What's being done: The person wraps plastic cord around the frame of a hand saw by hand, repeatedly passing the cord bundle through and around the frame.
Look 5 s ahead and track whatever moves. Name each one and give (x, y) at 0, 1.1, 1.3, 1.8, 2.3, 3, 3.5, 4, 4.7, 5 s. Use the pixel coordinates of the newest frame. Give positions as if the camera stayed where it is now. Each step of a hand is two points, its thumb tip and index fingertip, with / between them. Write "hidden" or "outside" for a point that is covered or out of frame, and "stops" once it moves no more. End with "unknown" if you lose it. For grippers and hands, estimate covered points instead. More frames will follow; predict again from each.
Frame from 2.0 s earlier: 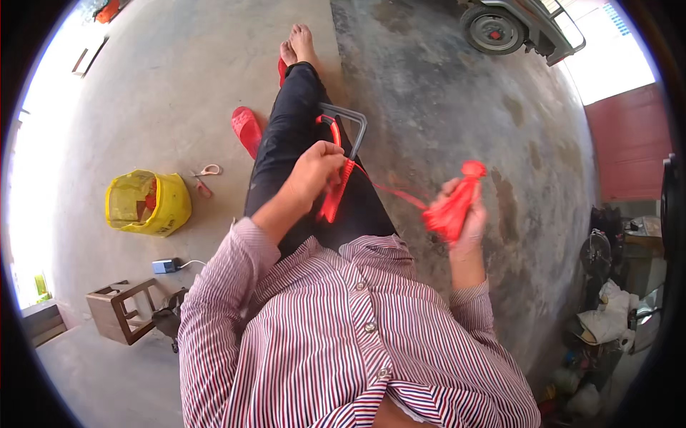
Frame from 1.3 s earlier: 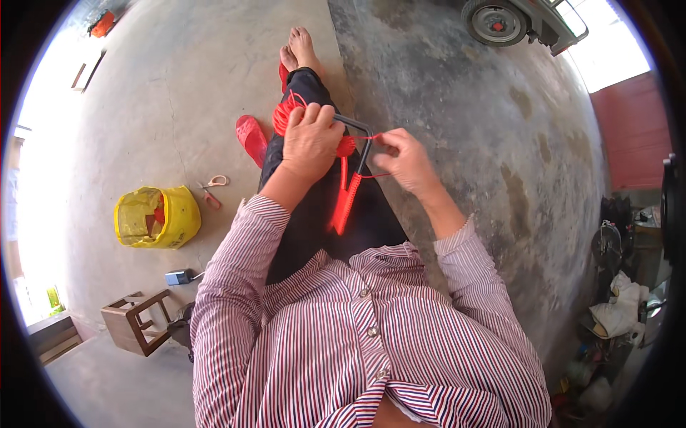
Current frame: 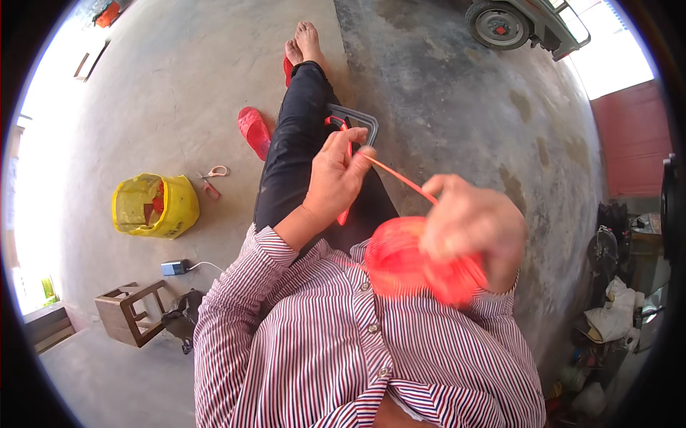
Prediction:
grey saw frame partly wrapped in red cord: (355, 152) (357, 167) (359, 166) (354, 166) (356, 169) (357, 159) (352, 168) (359, 167) (363, 135) (361, 151)
bundle of red plastic cord: (420, 262) (457, 230) (436, 256) (476, 230) (387, 194) (389, 195) (300, 104) (376, 142) (391, 150) (419, 176)
left hand: (373, 149)/(361, 139) (355, 133)/(354, 149) (359, 147)/(358, 154) (350, 160)/(352, 154) (356, 162)/(356, 155) (389, 205)/(399, 185) (338, 132)/(342, 127) (349, 148)/(359, 126) (389, 175)/(381, 165) (362, 160)/(356, 155)
right hand: (443, 266)/(443, 253) (485, 204)/(469, 186) (448, 234)/(431, 226) (503, 209)/(485, 199) (379, 175)/(374, 173) (406, 200)/(369, 186) (382, 148)/(375, 130) (391, 151)/(387, 140) (403, 156)/(400, 158) (431, 174)/(424, 170)

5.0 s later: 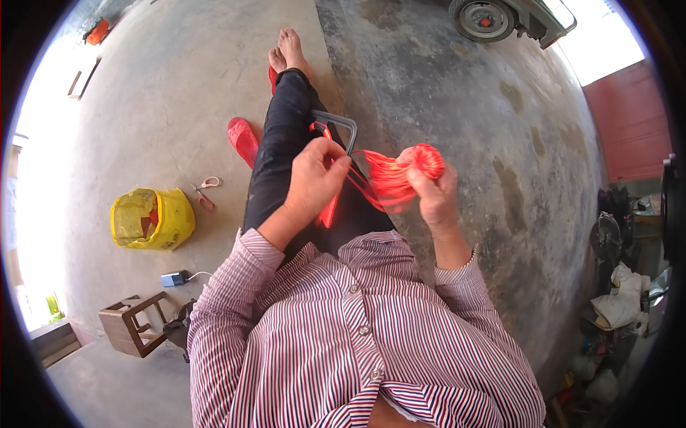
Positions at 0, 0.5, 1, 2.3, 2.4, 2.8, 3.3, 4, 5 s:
grey saw frame partly wrapped in red cord: (345, 153) (341, 169) (342, 165) (338, 169) (339, 169) (345, 163) (347, 164) (339, 165) (347, 164)
bundle of red plastic cord: (401, 173) (490, 191) (394, 181) (378, 147) (396, 168) (504, 179) (381, 211) (376, 155) (501, 259)
left hand: (345, 161)/(338, 157) (330, 179)/(337, 161) (345, 201)/(340, 189) (347, 130)/(342, 137) (345, 128)/(342, 134) (352, 178)/(346, 162) (354, 179)/(350, 163) (327, 126)/(337, 141) (338, 130)/(345, 152)
right hand: (413, 170)/(406, 167) (526, 170)/(512, 157) (407, 158)/(399, 141) (375, 165)/(377, 137) (429, 170)/(411, 146) (522, 153)/(513, 148) (362, 206)/(365, 202) (385, 161)/(378, 146) (522, 239)/(504, 239)

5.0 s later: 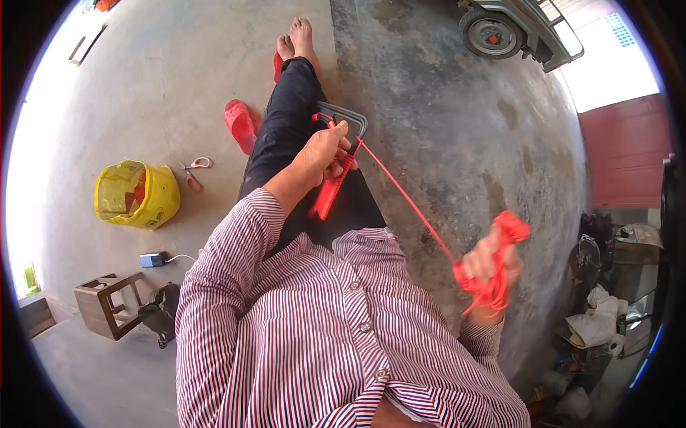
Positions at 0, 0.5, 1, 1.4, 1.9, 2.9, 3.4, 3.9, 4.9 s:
grey saw frame partly wrapped in red cord: (347, 158) (341, 155) (337, 173) (342, 165) (346, 157) (341, 161) (336, 159) (341, 158) (339, 165)
bundle of red plastic cord: (492, 264) (445, 226) (341, 148) (355, 141) (401, 285) (361, 164) (356, 150) (365, 165) (347, 161)
left hand: (343, 123)/(346, 146) (339, 160)/(335, 160) (339, 136)/(352, 127) (334, 142)/(342, 126) (353, 173)/(347, 159) (341, 129)/(335, 145) (338, 129)/(335, 140) (336, 124)/(333, 135) (338, 140)/(334, 136)
right hand: (514, 247)/(496, 245) (452, 208)/(442, 212) (414, 165)/(380, 162) (357, 151)/(362, 138) (423, 302)/(392, 272) (362, 155)/(360, 142) (362, 149)/(363, 134) (363, 148)/(363, 152) (359, 152)/(349, 148)

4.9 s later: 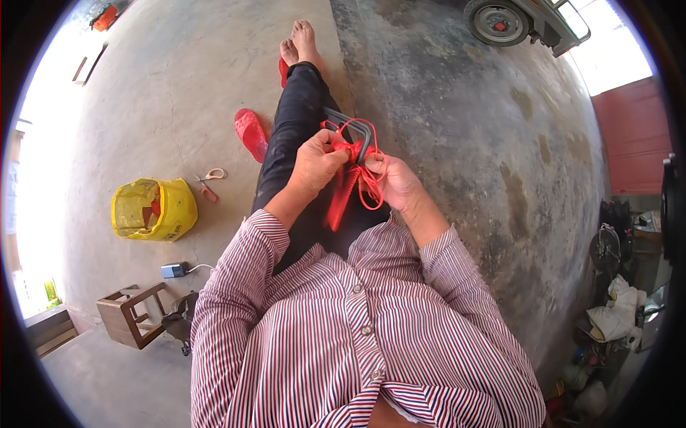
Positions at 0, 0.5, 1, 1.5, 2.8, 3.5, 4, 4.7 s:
grey saw frame partly wrapped in red cord: (352, 171) (352, 179) (355, 171) (355, 149) (353, 165) stops
bundle of red plastic cord: (360, 166) (382, 148) (467, 259) (414, 220) (506, 214) (393, 228) (404, 235) (401, 159)
left hand: (349, 146)/(344, 142) (358, 145)/(353, 150) (360, 145)/(357, 152) (386, 197)/(382, 183) (362, 159)/(343, 134) (359, 160)/(342, 137) (359, 158)/(345, 143) (359, 140)/(353, 140)
right hand: (371, 157)/(361, 153) (370, 166)/(372, 140) (491, 237)/(467, 242) (449, 199)/(416, 184) (534, 200)/(521, 183) (375, 228)/(388, 227) (390, 231)/(407, 229) (402, 170)/(399, 154)

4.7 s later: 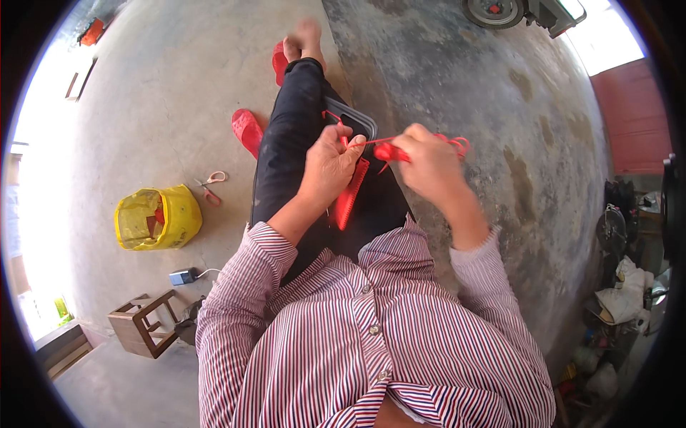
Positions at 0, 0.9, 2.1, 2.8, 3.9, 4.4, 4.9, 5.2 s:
grey saw frame partly wrapped in red cord: (358, 165) (355, 165) (349, 119) (358, 160) (356, 157) (354, 164) stops
bundle of red plastic cord: (402, 151) (469, 209) (368, 167) (441, 154) (421, 228) (362, 148) (493, 211) (512, 253)
left hand: (358, 135)/(352, 135) (357, 137)/(359, 152) (371, 176)/(377, 154) (355, 161)/(353, 142) (368, 174)/(359, 153) (344, 124)/(346, 141) (363, 131)/(370, 153) (352, 127)/(356, 145)
right hand: (404, 162)/(399, 146) (491, 192)/(479, 169) (403, 186)/(382, 186) (471, 170)/(464, 154) (425, 227)/(413, 222) (368, 153)/(364, 134) (519, 190)/(496, 181) (523, 236)/(507, 241)

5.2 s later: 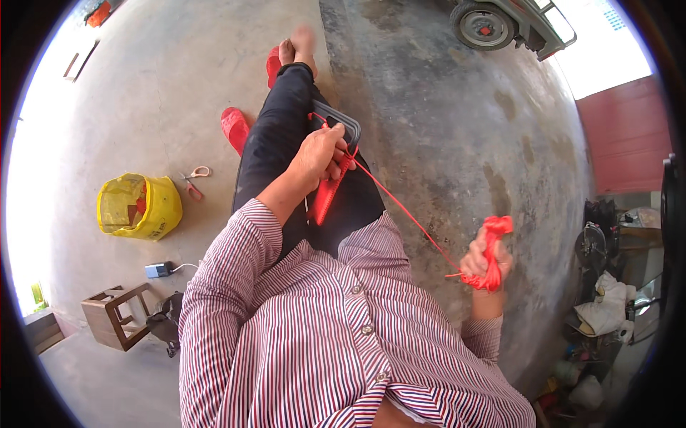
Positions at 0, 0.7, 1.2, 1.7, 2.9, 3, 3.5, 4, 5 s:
bundle of red plastic cord: (490, 256) (380, 217) (343, 137) (394, 252) (352, 148) (344, 147) (466, 199) (450, 219) (349, 137)
left hand: (338, 127)/(340, 146) (384, 216)/(391, 192) (330, 142)/(332, 128) (352, 169)/(344, 155) (336, 123)/(336, 141) (334, 125)/(329, 136) (341, 126)/(345, 148) (343, 150)/(338, 152) (334, 139)/(337, 125)
right hand: (501, 239)/(485, 244) (386, 197)/(359, 204) (355, 148)/(355, 129) (454, 249)/(445, 223) (364, 155)/(357, 140) (351, 155)/(351, 138) (497, 172)/(475, 171) (461, 203)/(446, 205) (362, 152)/(365, 135)

